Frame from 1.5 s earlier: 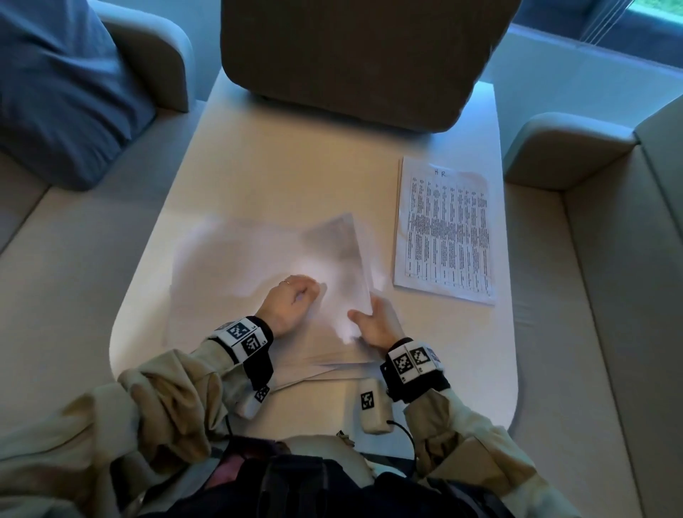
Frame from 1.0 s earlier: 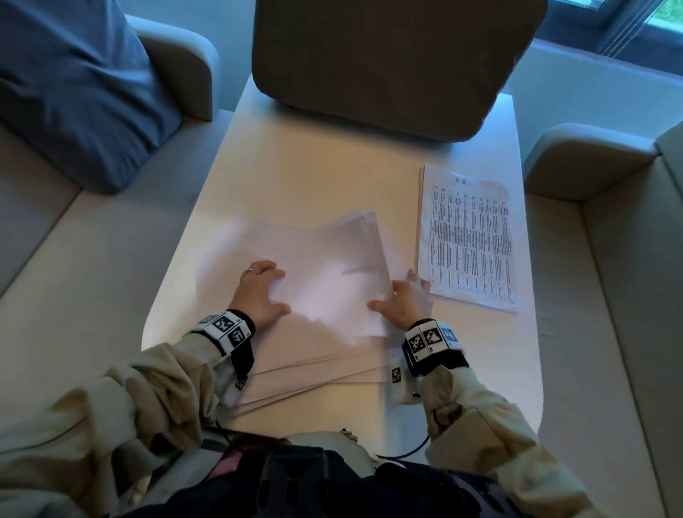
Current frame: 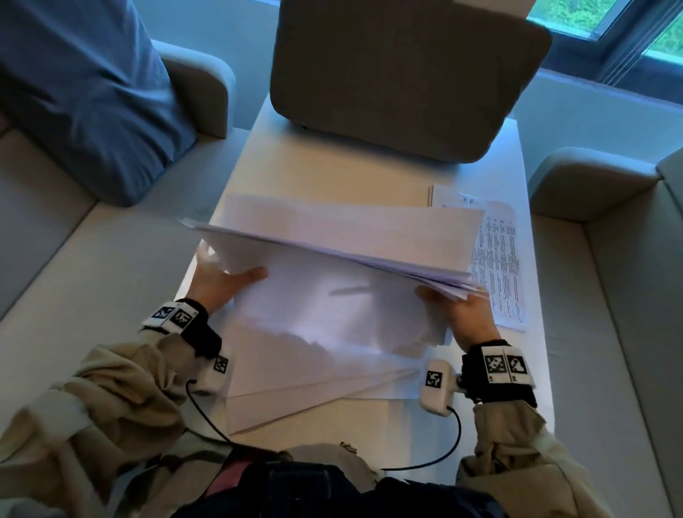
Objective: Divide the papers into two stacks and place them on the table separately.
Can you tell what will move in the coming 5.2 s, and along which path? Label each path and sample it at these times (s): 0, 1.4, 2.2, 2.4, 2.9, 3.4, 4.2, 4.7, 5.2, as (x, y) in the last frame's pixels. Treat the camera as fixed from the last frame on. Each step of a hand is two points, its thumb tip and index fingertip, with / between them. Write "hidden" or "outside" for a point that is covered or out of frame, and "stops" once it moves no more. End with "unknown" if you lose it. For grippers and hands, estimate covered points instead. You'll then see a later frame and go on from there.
stack of white paper sheets: (339, 280) (331, 283) (342, 247) (362, 238) (349, 248) (336, 250) (340, 201) (342, 173) (351, 230)
left hand: (262, 272)/(229, 249) (273, 267)/(256, 240) (308, 251)/(265, 247) (299, 222)/(281, 206) (329, 212)/(301, 187) (288, 174)/(271, 144) (284, 169)/(264, 152) (266, 178)/(249, 158) (267, 236)/(250, 221)
right hand: (417, 292)/(424, 286) (401, 279)/(417, 261) (396, 248)/(407, 272) (417, 242)/(425, 261) (406, 207)/(429, 193) (434, 192)/(434, 190) (373, 245)/(388, 240) (408, 248)/(415, 243) (425, 254)/(443, 234)

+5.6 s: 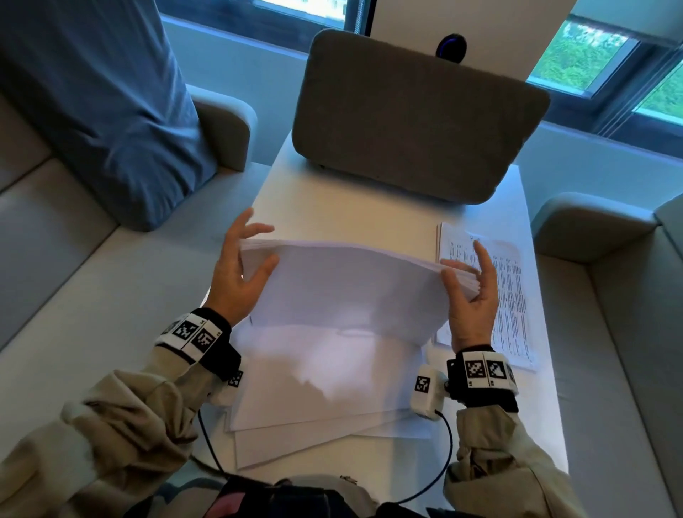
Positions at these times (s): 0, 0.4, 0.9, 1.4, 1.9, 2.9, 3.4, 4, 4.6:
stack of white paper sheets: (350, 290) (348, 292) (351, 293) (347, 300) (379, 261) (510, 279) (505, 285) (496, 289) (501, 290)
left hand: (274, 257)/(251, 211) (276, 252)/(272, 232) (291, 269)/(281, 259) (282, 272)/(269, 267) (342, 286)/(318, 276) (451, 318)/(447, 307) (454, 320)/(449, 312) (448, 324)/(448, 311) (445, 310)/(438, 305)
right hand: (446, 267)/(470, 245) (466, 260)/(453, 266) (426, 289)/(439, 282) (419, 289)/(423, 285) (442, 291)/(441, 297) (547, 342)/(543, 333) (534, 338)/(531, 332) (526, 337)/(522, 334) (541, 338)/(531, 340)

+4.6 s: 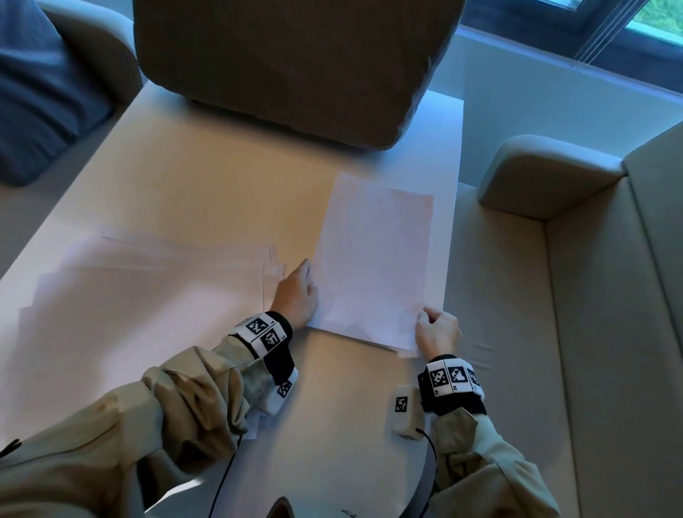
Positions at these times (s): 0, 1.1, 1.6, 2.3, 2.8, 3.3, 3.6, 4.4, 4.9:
stack of white paper sheets: (374, 262) (316, 269) stops
stack of white paper sheets: hidden (151, 331) (156, 337) (143, 337) (113, 280) (91, 308) (73, 308) (2, 339) (23, 236)
left hand: (310, 285)/(309, 278) (191, 298)/(201, 290) (137, 348)/(154, 320) (114, 322)/(111, 286) (10, 276)/(9, 241) (13, 269)/outside (3, 254)/outside outside outside
right hand: (428, 316)/(422, 316) (323, 351)/(316, 344) (258, 366)/(271, 353) (236, 356)/(228, 364) (216, 332)/(239, 306) (216, 290)/(236, 279) (212, 282)/(250, 235) (108, 285)/(110, 280) (163, 272)/(155, 276)

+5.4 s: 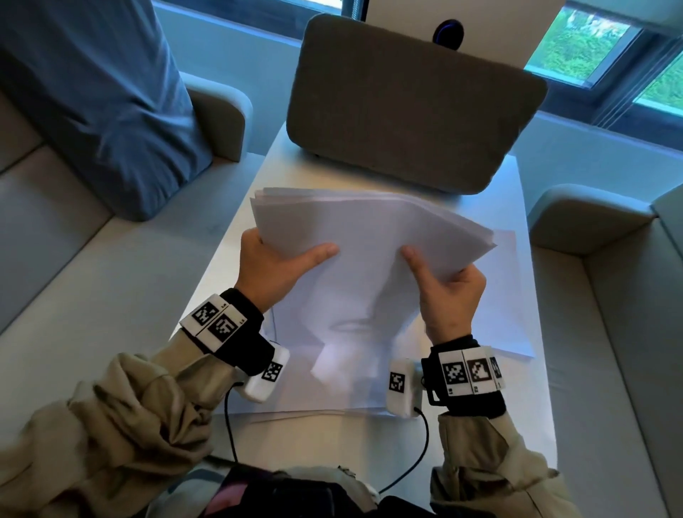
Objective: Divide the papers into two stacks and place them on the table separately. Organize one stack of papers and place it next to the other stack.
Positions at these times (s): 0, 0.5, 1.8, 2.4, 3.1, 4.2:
stack of white paper sheets: (361, 267) (359, 281) (344, 297) (343, 297) (344, 294) (350, 234)
left hand: (330, 246)/(314, 231) (339, 261)/(324, 255) (263, 237)/(266, 236) (260, 235)/(254, 224) (287, 263)/(274, 254) (309, 230)/(295, 229)
right hand: (405, 252)/(422, 248) (399, 240)/(477, 185) (416, 291)/(433, 288) (455, 270)/(454, 277) (425, 282)/(438, 280) (423, 257)/(417, 254)

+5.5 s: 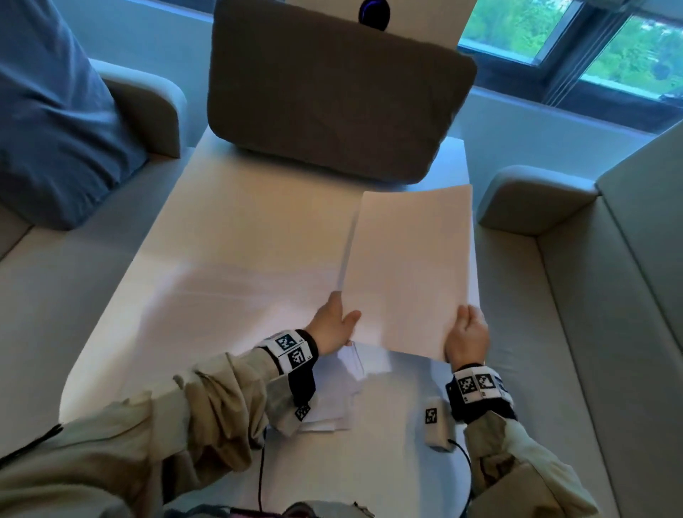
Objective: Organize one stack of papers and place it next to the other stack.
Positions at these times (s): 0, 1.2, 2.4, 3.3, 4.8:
stack of white paper sheets: (409, 272) (450, 271) (451, 272) (452, 265) (401, 278)
left hand: (360, 307)/(344, 291) (376, 317)/(366, 298) (379, 271)/(370, 270) (378, 258)/(370, 250) (298, 333)/(301, 309)
right hand: (465, 307)/(456, 310) (468, 304)/(469, 305) (477, 280)/(477, 275) (466, 266)/(473, 257) (326, 369)/(349, 345)

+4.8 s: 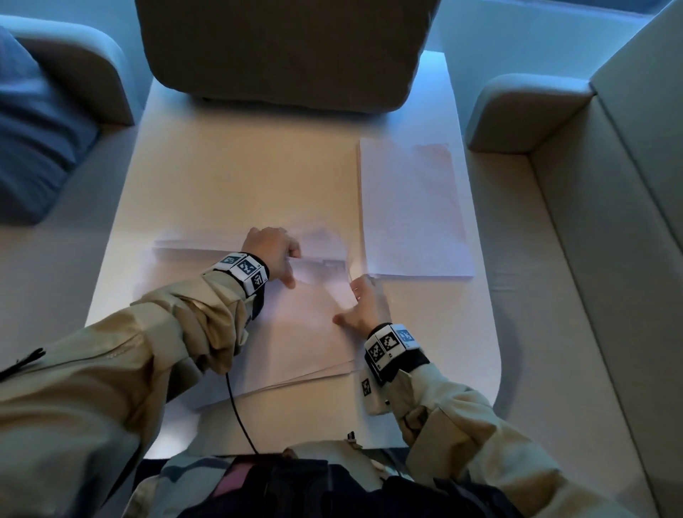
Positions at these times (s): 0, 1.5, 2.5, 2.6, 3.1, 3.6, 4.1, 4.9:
stack of white paper sheets: (261, 304) (233, 227) (283, 221) (291, 213) (238, 222) (229, 254) (232, 250) (237, 242)
left hand: (297, 286)/(296, 263) (183, 166)/(95, 95) (199, 236)/(166, 240) (184, 227)/(161, 218) (148, 215)/(124, 200) (86, 183)/(85, 189) (88, 195)/(74, 189) (166, 241)/(138, 227)
right hand: (332, 317)/(351, 290) (277, 192)/(298, 161) (336, 186)/(369, 203) (360, 183)/(379, 193) (331, 214)/(351, 204) (358, 185)/(359, 202) (353, 186)/(354, 214) (316, 228)/(332, 214)

